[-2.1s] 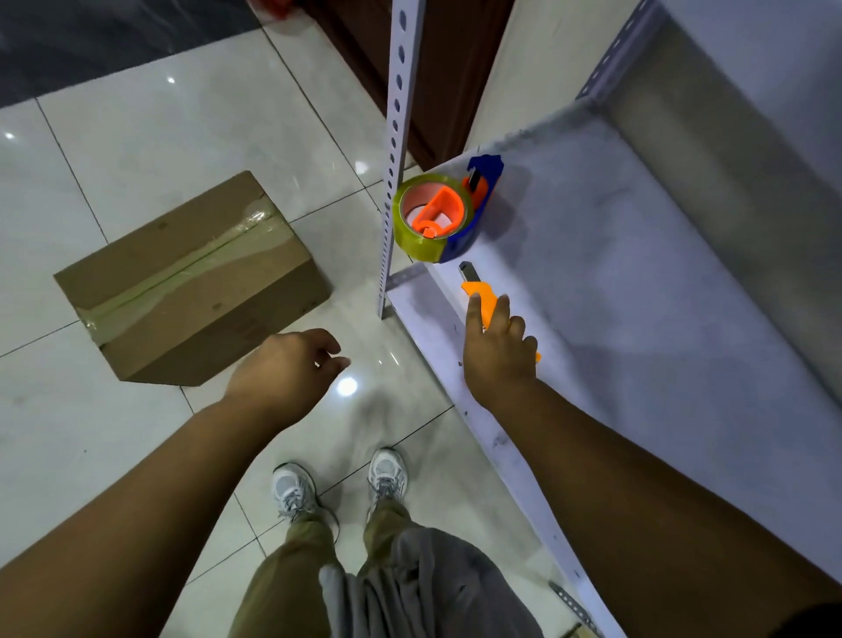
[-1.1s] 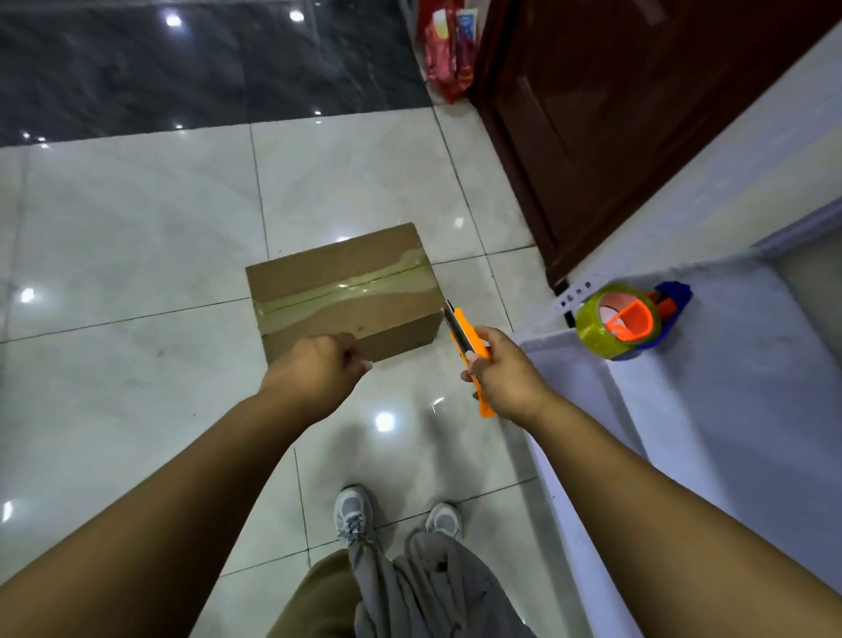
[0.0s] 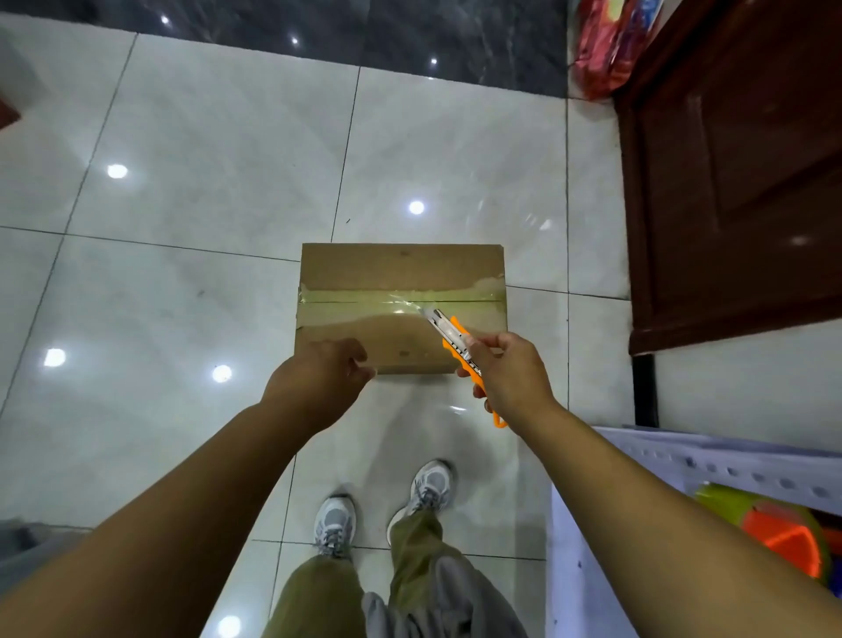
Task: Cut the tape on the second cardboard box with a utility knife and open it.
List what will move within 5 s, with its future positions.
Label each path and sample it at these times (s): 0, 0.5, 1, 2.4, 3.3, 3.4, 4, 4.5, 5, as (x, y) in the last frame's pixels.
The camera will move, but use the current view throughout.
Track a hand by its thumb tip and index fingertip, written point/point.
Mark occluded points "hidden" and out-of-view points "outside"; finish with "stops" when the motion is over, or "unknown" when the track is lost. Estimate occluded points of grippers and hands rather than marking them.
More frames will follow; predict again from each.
orange utility knife: (467, 360) (427, 333) (401, 316) (357, 297) (311, 285) (310, 285) (304, 284) (319, 288) (355, 300)
taped brown cardboard box: (401, 306) (401, 306) (401, 306) (381, 314) (371, 314) stops
left hand: (371, 357)/(365, 351) (353, 357)/(349, 352) (344, 338)/(339, 322) (312, 311)/(312, 297) (295, 304)/(292, 296) (294, 304)/(292, 296) (292, 302)/(291, 295) (293, 304)/(292, 299) (312, 308)/(308, 311)
right hand: (470, 335)/(468, 346) (419, 324)/(426, 326) (396, 327)/(403, 312) (355, 310)/(362, 295) (306, 290)/(307, 274) (305, 290)/(305, 274) (296, 287)/(300, 275) (315, 291)/(318, 282) (350, 302)/(355, 294)

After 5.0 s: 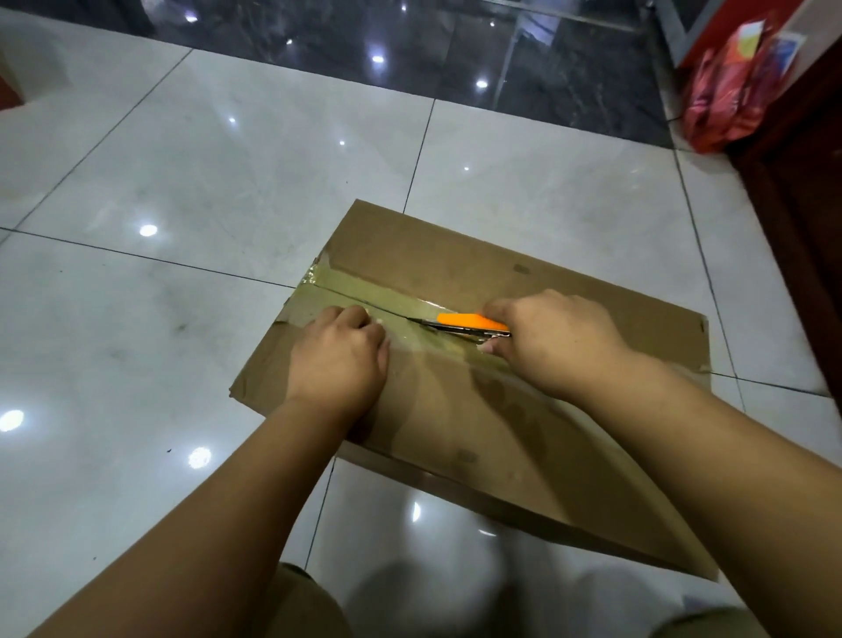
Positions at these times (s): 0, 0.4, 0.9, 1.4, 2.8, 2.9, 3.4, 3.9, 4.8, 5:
orange utility knife: (484, 326) (548, 350) (635, 388) (640, 392) (490, 338) (482, 337) (466, 316) (467, 323) (526, 363) (543, 376)
taped brown cardboard box: (487, 368) (482, 365) (481, 361) (477, 359) (384, 321) stops
left hand: (384, 338)/(369, 349) (443, 371)/(428, 367) (498, 386)/(478, 375) (521, 397)/(482, 372) (399, 338)/(393, 331) (397, 338)/(391, 331) (397, 334)/(390, 330) (396, 335)/(390, 328) (407, 339)/(405, 325) (433, 362)/(427, 357)
right hand: (476, 328)/(481, 317) (550, 352)/(548, 342) (634, 395)/(619, 358) (636, 408)/(638, 375) (478, 341)/(485, 319) (468, 342)/(470, 316) (450, 323)/(459, 313) (456, 329)/(472, 328) (517, 369)/(528, 368) (538, 382)/(550, 382)

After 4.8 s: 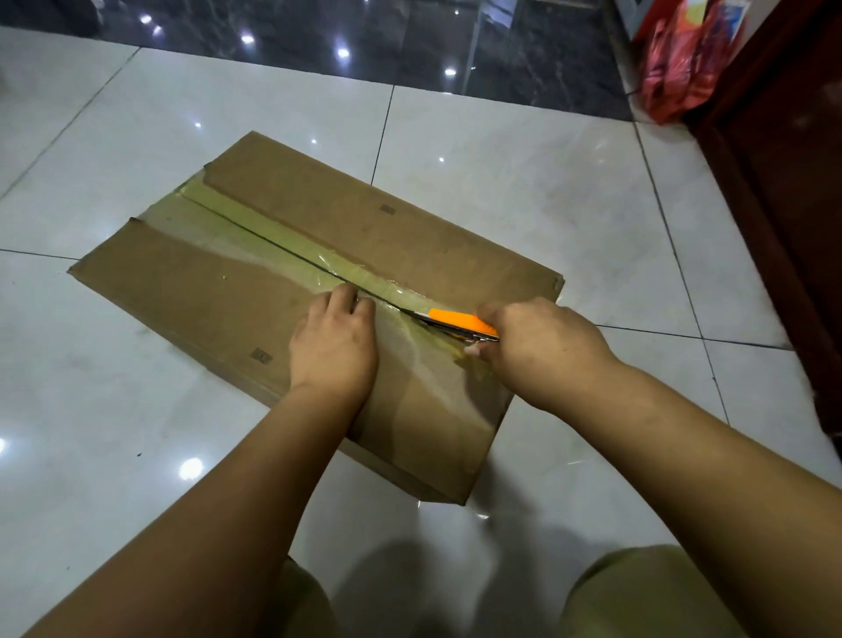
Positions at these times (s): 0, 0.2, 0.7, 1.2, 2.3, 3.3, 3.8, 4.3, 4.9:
orange utility knife: (474, 328) (491, 339) (550, 370) (585, 400) (548, 327) (585, 340) (591, 398) stops
taped brown cardboard box: (334, 296) (334, 297) (338, 300) (338, 298) (352, 283) (364, 283) (359, 290) stops
left hand: (359, 315)/(358, 303) (388, 336)/(382, 333) (444, 353)/(429, 356) (464, 355)/(444, 361) (488, 324)/(488, 313) (494, 310)/(491, 293) stops
right hand: (465, 334)/(478, 332) (485, 345)/(499, 344) (546, 379)/(550, 371) (574, 405)/(569, 376) (503, 358)/(549, 313) (584, 344)/(595, 308) (580, 403)/(587, 364) (580, 393)/(586, 352) (581, 391)/(590, 343)

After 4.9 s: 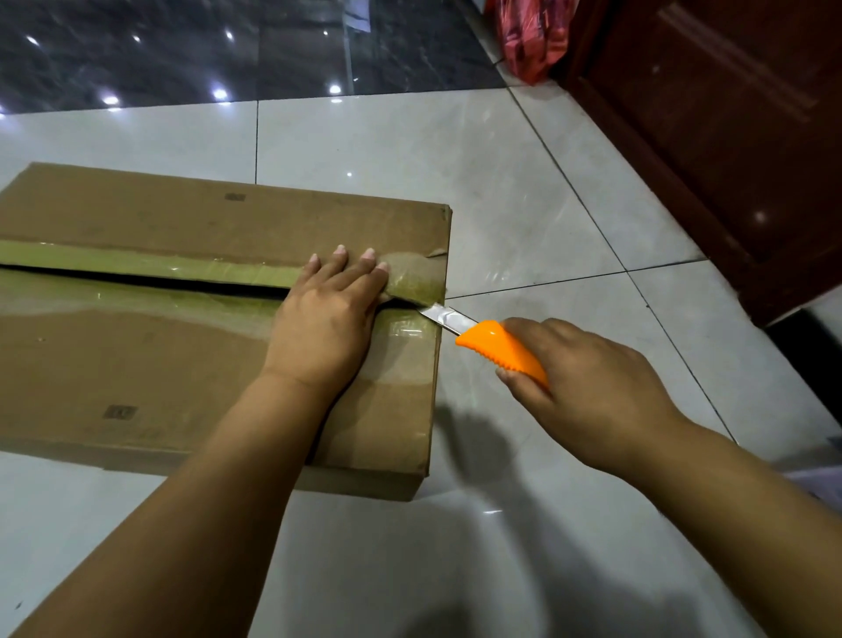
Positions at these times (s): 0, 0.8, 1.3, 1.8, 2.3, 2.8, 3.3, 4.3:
orange utility knife: (508, 351) (516, 357) (514, 350) (498, 342) (492, 341) (510, 357) (503, 349) (507, 350)
taped brown cardboard box: (205, 316) (210, 314) (217, 314) (218, 314) stops
left hand: (377, 290)/(375, 269) (380, 291)/(379, 276) (392, 292)/(399, 278) (381, 291)/(395, 269) (373, 294)/(394, 270) (395, 290)/(404, 269) (387, 292)/(398, 268) (384, 291)/(395, 267)
right hand: (494, 354)/(491, 297) (498, 360)/(496, 310) (498, 348)/(497, 301) (477, 342)/(481, 296) (472, 341)/(479, 294) (490, 352)/(494, 307) (480, 345)/(490, 303) (487, 347)/(497, 303)

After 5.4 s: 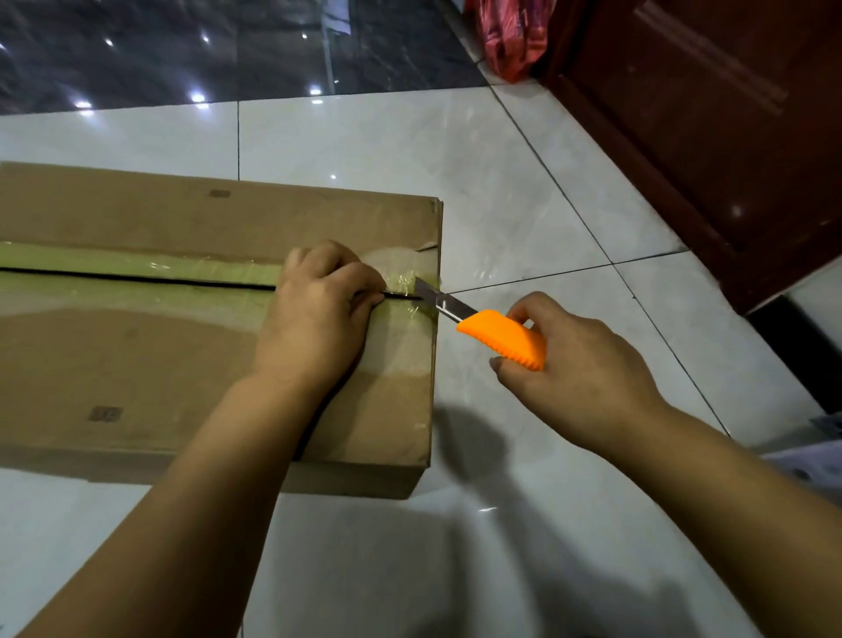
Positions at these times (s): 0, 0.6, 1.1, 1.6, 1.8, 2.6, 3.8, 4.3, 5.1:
orange utility knife: (505, 338) (433, 322) (455, 309) (484, 321) (482, 330) (510, 333) (502, 310) (508, 316) (510, 328)
taped brown cardboard box: (197, 316) (180, 317) (181, 321) (192, 324) (191, 326) (195, 326) (204, 320) stops
left hand: (370, 292)/(373, 290) (357, 308)/(353, 301) (363, 285)/(356, 286) (460, 356)/(377, 305) (450, 348)/(385, 305) (446, 344)/(412, 315) (407, 299)/(407, 309) (408, 296)/(411, 307) (406, 302)/(405, 316)
right hand: (482, 346)/(501, 310) (396, 349)/(438, 303) (428, 321)/(448, 314) (469, 300)/(466, 305) (473, 305)/(465, 312) (510, 309)/(509, 342) (471, 266)/(489, 305) (477, 275)/(496, 321) (476, 289)/(501, 330)

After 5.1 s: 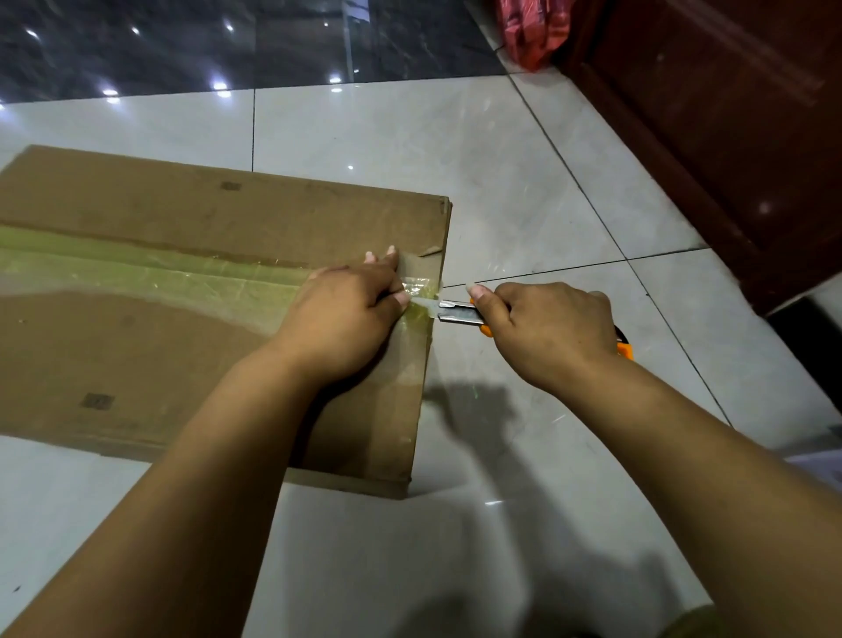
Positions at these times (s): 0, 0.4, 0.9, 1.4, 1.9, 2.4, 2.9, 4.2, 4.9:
orange utility knife: (508, 321) (514, 313) (482, 290) (324, 286) (174, 335) (168, 390) (345, 304) (230, 331) (348, 288)
taped brown cardboard box: (200, 305) (201, 306) (187, 313) (190, 329) (186, 334) (175, 334) (261, 287) (270, 287) (281, 262)
left hand: (403, 292)/(402, 305) (403, 289)/(403, 289) (378, 309)/(377, 305) (192, 334)/(178, 323) (47, 362)/(33, 338) (16, 365)/(24, 326) (168, 353)/(170, 308) (78, 361)/(41, 331) (234, 373)/(241, 366)
right hand: (474, 280)/(499, 323) (493, 271)/(509, 320) (459, 273)/(473, 285) (273, 317)/(319, 275) (103, 382)/(182, 317) (129, 451)/(156, 363) (324, 350)/(347, 292) (177, 346)/(249, 338) (304, 308)/(359, 294)

